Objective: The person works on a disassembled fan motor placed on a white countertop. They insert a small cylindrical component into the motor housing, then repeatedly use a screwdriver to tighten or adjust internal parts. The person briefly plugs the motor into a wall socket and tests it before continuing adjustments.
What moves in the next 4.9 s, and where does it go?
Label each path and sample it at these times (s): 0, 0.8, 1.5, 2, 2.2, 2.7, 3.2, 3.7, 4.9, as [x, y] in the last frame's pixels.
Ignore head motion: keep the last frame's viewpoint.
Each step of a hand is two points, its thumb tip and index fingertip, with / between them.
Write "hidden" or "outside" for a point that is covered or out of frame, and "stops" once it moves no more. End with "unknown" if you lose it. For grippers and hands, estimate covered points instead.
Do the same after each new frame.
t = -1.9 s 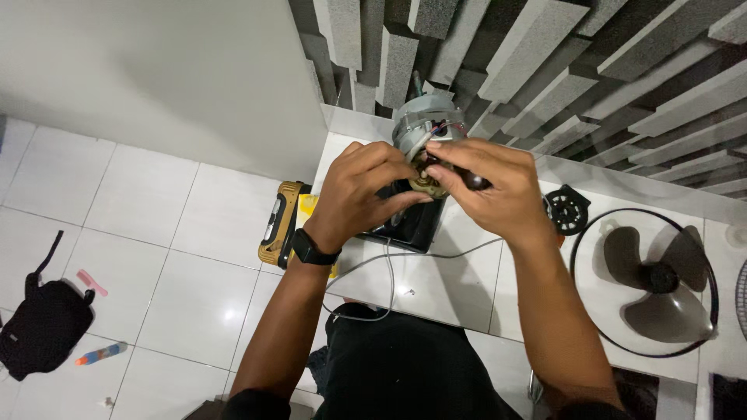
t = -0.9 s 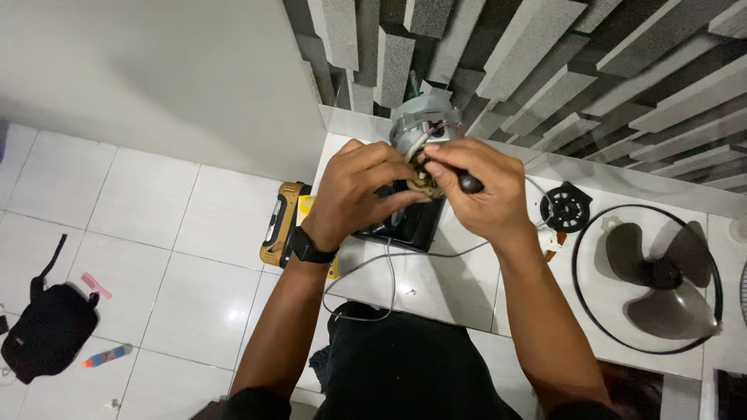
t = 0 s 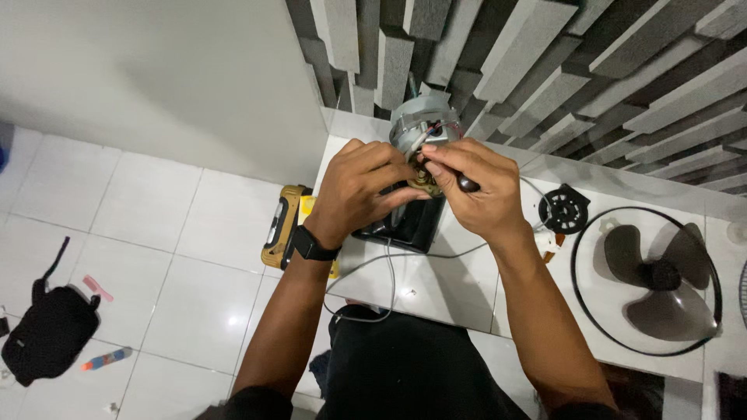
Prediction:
gray fan motor with gearbox: [425, 135] [426, 137] [426, 137] [427, 138] [428, 138] [428, 139] [427, 139] [425, 137] [426, 155]
dark-handled screwdriver: [466, 182] [468, 179] [464, 183] [466, 182] [466, 182] [468, 182] [469, 182] [470, 178] [490, 174]
small black cylindrical component: [420, 159] [423, 156] [421, 160] [422, 161] [422, 161] [424, 161] [425, 160] [427, 156] [449, 153]
left hand: [428, 202]/[413, 176] [430, 204]/[415, 178] [428, 203]/[415, 179] [429, 204]/[416, 181] [427, 203]/[414, 180] [427, 205]/[411, 183] [425, 204]/[413, 179] [424, 202]/[409, 172] [430, 218]/[384, 182]
right hand: [428, 166]/[425, 150] [429, 160]/[430, 148] [427, 165]/[430, 150] [428, 163]/[430, 152] [430, 166]/[432, 154] [431, 163]/[434, 152] [432, 162]/[434, 153] [434, 159]/[438, 148] [449, 165]/[454, 149]

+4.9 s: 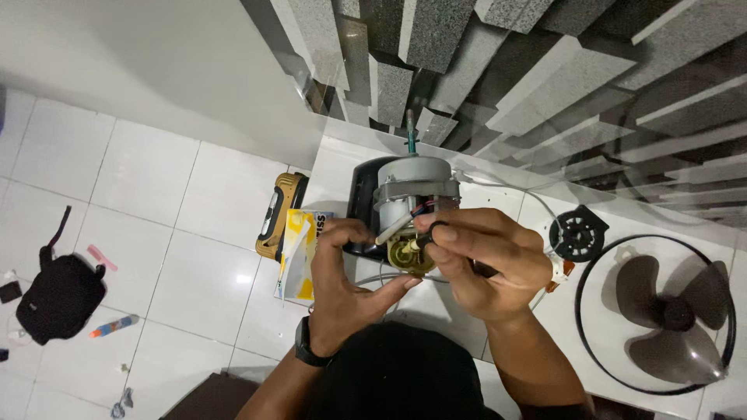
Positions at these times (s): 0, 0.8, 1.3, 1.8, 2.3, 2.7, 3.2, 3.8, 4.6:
dark-handled screwdriver: [483, 268] [476, 276] [468, 282] [464, 284] [466, 276] [468, 270] [477, 260] [478, 261] [468, 261]
small black cylindrical component: [435, 232] [426, 239] [420, 243] [411, 240] [415, 240] [417, 242] [420, 233] stops
left hand: [416, 277]/[364, 236] [416, 277]/[369, 240] [419, 275]/[372, 242] [419, 271]/[371, 238] [421, 276]/[384, 239] [416, 279]/[400, 244] [417, 257]/[413, 241] [404, 275]/[410, 250] [410, 264]/[410, 243]
right hand: [435, 245]/[442, 231] [427, 250]/[435, 237] [418, 255]/[424, 245] [416, 252]/[420, 240] [421, 244]/[420, 235] [423, 243]/[423, 234] [430, 236]/[428, 224] [431, 237]/[432, 228] [421, 239]/[432, 229]

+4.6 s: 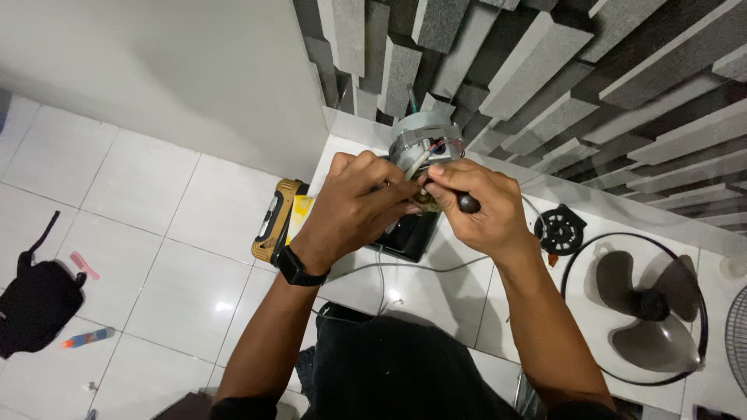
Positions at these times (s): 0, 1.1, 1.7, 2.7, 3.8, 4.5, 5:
dark-handled screwdriver: [467, 202] [458, 204] [465, 209] [469, 211] [483, 196] [463, 199] [442, 184]
small black cylindrical component: [425, 178] [427, 184] [432, 183] [433, 183] [437, 171] [404, 174] [386, 178]
left hand: [415, 213]/[417, 188] [412, 217]/[403, 195] [415, 221]/[405, 197] [418, 220]/[410, 196] [427, 217]/[417, 193] [395, 218]/[386, 193] [389, 212]/[382, 192]
right hand: [426, 186]/[437, 173] [421, 200]/[440, 174] [428, 201]/[444, 177] [428, 202]/[451, 183] [443, 194]/[448, 160] [412, 195]/[410, 163] [394, 186]/[391, 167]

